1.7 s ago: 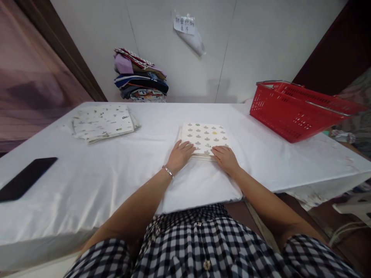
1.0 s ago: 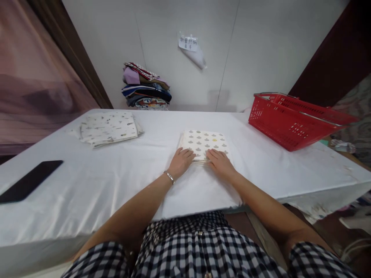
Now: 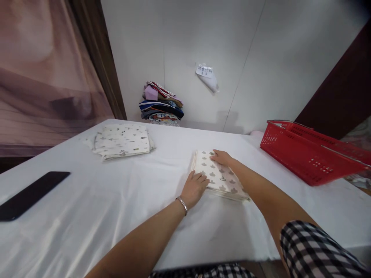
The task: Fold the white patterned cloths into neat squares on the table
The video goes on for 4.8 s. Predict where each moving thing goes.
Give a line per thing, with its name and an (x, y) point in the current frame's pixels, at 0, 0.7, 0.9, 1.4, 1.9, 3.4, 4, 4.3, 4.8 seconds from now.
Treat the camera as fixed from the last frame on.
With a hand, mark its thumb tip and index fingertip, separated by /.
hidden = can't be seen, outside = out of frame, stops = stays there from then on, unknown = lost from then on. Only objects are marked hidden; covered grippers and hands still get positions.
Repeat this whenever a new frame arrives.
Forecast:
left hand: (207, 185)/(210, 182) (207, 185)/(210, 182) (206, 183)/(209, 180) (205, 184)/(209, 180) (204, 183)/(211, 180) (213, 188)/(216, 179) stops
right hand: (211, 157)/(212, 151) (210, 159)/(212, 156) (210, 157)/(212, 155) (212, 156)/(213, 149) (220, 180)/(217, 170) (231, 190)/(226, 183) (232, 186)/(226, 181) (232, 188)/(225, 183) (234, 191)/(226, 182)

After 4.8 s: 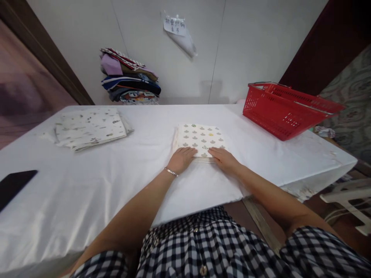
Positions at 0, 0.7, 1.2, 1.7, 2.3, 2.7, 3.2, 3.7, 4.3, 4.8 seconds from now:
left hand: (194, 156)/(197, 152) (194, 156)/(196, 153) (191, 156)/(196, 154) (191, 161)/(192, 152) (190, 157)/(191, 153) (186, 155)/(187, 151) (181, 158)/(186, 151) (179, 159)/(184, 152) (178, 153)/(181, 154) (178, 152)/(181, 154)
right hand: (214, 157)/(207, 151) (212, 157)/(206, 152) (212, 158)/(205, 153) (202, 160)/(197, 152) (200, 158)/(196, 151) (200, 159)/(195, 152) (200, 159)/(194, 153) (182, 160)/(180, 146) (178, 139)/(177, 133) (174, 139)/(174, 132)

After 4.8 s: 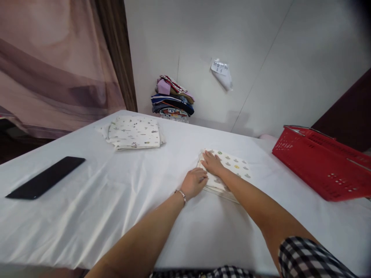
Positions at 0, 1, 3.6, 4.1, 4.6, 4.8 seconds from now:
left hand: (207, 178)/(210, 181) (200, 175)/(206, 172) (224, 195)/(225, 182) (215, 179)/(212, 171) (216, 179)/(214, 172) (213, 175)/(213, 172)
right hand: (202, 161)/(202, 154) (203, 179)/(202, 168) (249, 174)/(254, 169) (251, 170)/(253, 167) unknown

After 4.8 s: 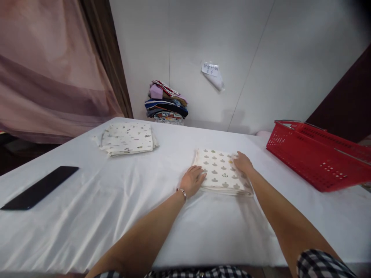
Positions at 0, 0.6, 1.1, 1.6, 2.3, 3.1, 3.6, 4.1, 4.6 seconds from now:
left hand: (205, 174)/(205, 172) (198, 173)/(197, 165) (198, 172)/(196, 163) (198, 172)/(195, 163) (196, 173)/(196, 163) (199, 173)/(200, 166) (210, 195)/(214, 178) (214, 189)/(227, 177) (199, 181)/(212, 171)
right hand: (232, 159)/(235, 152) (203, 160)/(202, 154) (198, 160)/(197, 155) (197, 160)/(196, 155) (195, 167)/(191, 162) (244, 172)/(248, 167) (244, 174)/(248, 169) (247, 171)/(249, 165) (246, 178)/(248, 172)

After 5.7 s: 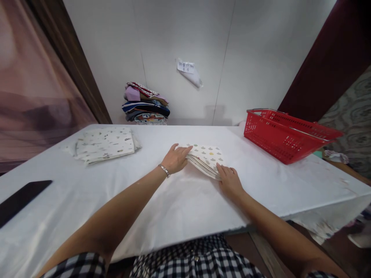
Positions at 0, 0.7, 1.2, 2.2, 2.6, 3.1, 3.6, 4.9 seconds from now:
folded white cloth with grey cloud pattern: (206, 159) (202, 167) (206, 167) (191, 173) (189, 174) (190, 175) (190, 178) (190, 178)
left hand: (184, 158)/(192, 148) (183, 188)/(193, 177) (181, 162)/(175, 162) (171, 154)/(167, 152) (162, 162)/(160, 161) (161, 163)/(161, 166) (163, 164)/(164, 162) (161, 164)/(164, 162)
right hand: (224, 180)/(217, 164) (233, 184)/(222, 176) (222, 158)/(225, 156) (218, 170)/(220, 162) (194, 160)/(191, 155) (184, 160)/(183, 157) (178, 154)/(176, 154) (177, 151)/(175, 153)

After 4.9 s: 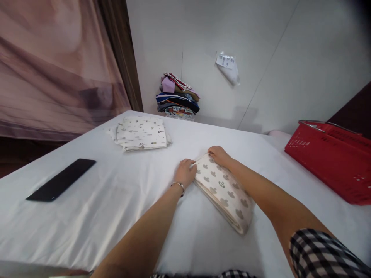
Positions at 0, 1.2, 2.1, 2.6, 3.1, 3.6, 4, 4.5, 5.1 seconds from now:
right hand: (211, 154)/(208, 155) (209, 153)/(206, 154) (202, 158)/(199, 155) (201, 161)/(198, 157) (199, 160)/(200, 162) (200, 158)/(198, 156) (208, 155)/(206, 151) (233, 163)/(235, 162) (240, 167)/(238, 169)

